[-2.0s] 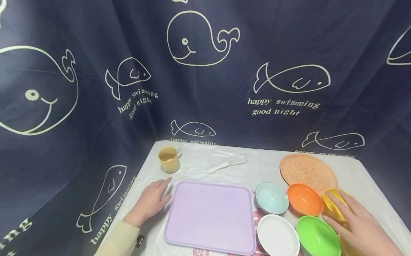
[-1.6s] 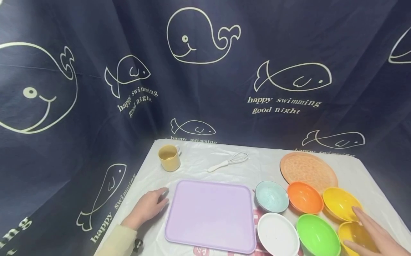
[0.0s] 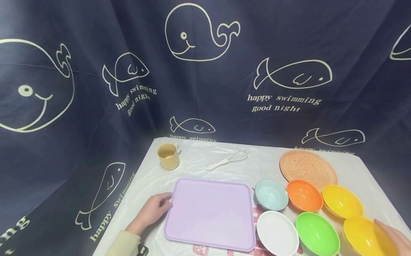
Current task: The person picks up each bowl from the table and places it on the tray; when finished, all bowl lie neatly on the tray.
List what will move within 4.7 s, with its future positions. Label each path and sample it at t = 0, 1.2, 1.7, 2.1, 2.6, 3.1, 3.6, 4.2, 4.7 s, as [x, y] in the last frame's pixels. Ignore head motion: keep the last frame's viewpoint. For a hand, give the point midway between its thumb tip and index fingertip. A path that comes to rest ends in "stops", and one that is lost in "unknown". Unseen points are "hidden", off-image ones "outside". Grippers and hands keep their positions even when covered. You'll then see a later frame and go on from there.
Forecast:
yellow bowl: [368, 239] [200, 181] [184, 184] stops
yellow bowl: [342, 202] [342, 202] [342, 202] [342, 202] [342, 202] [342, 202] [342, 202] [339, 200] [326, 182]
right hand: [370, 237] [203, 182] [187, 185] [185, 183] [185, 182] [258, 173] [348, 193] [348, 198] [330, 182]

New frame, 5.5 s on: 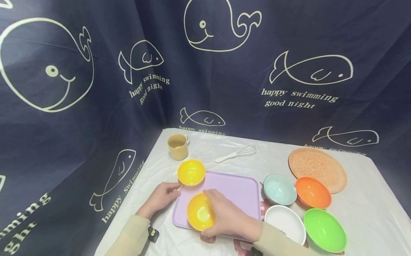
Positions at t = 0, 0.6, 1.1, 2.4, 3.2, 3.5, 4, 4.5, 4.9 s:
yellow bowl: [204, 212] [185, 211] stops
green bowl: [325, 230] [325, 230] [325, 230] [325, 230] [331, 228] [327, 209] [254, 178] [224, 178] [221, 178]
right hand: [206, 214] [187, 210] [184, 209] [335, 232] [337, 227] [325, 212] [258, 179] [228, 179] [223, 179]

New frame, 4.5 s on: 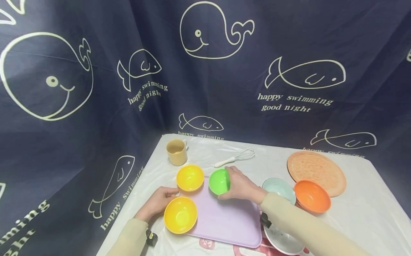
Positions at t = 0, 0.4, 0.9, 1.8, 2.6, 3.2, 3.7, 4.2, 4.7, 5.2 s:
orange bowl: [312, 197] [312, 197] [312, 197] [312, 195] [301, 178] [231, 215] [218, 223] [214, 223] stops
right hand: [226, 183] [221, 183] [230, 179] [314, 195] [302, 180] [233, 216] [219, 223] [215, 224] [238, 207] [280, 193]

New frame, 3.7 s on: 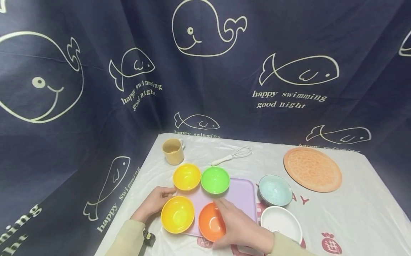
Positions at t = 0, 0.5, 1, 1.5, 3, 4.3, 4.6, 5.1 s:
light blue bowl: [275, 191] [275, 191] [275, 191] [274, 190] [245, 183] stops
right hand: [215, 222] [211, 223] [234, 206] [276, 191] [248, 184] [280, 219] [280, 226] [280, 228]

